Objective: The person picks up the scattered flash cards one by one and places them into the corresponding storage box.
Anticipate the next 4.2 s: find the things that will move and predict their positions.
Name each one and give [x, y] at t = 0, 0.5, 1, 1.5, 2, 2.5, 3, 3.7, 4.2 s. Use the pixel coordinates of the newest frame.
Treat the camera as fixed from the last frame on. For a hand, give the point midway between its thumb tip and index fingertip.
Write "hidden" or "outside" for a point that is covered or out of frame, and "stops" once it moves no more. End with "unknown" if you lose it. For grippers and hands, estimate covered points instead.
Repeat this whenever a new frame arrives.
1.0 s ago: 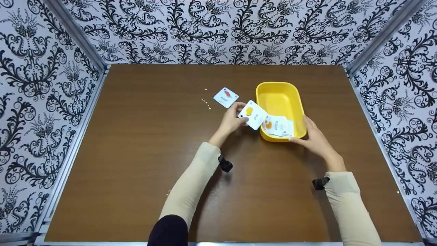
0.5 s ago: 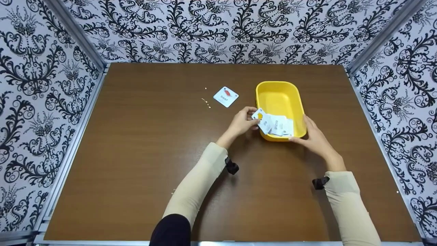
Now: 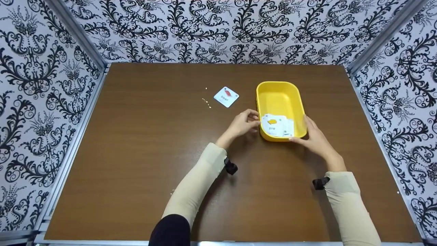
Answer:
flash card with red picture: [226, 96] [226, 96] [226, 96] [227, 96] [227, 101] [227, 104] [232, 108] [232, 106] [225, 105]
left hand: [261, 121] [252, 117] [241, 108] [231, 102] [227, 110] [224, 109] [222, 109] [230, 112] [221, 109]

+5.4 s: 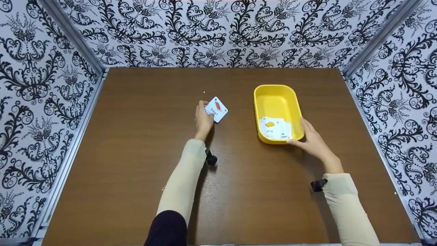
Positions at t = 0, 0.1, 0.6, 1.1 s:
flash card with red picture: [216, 109] [217, 109] [227, 107] [247, 107]
left hand: [211, 111] [212, 111] [221, 107] [241, 107]

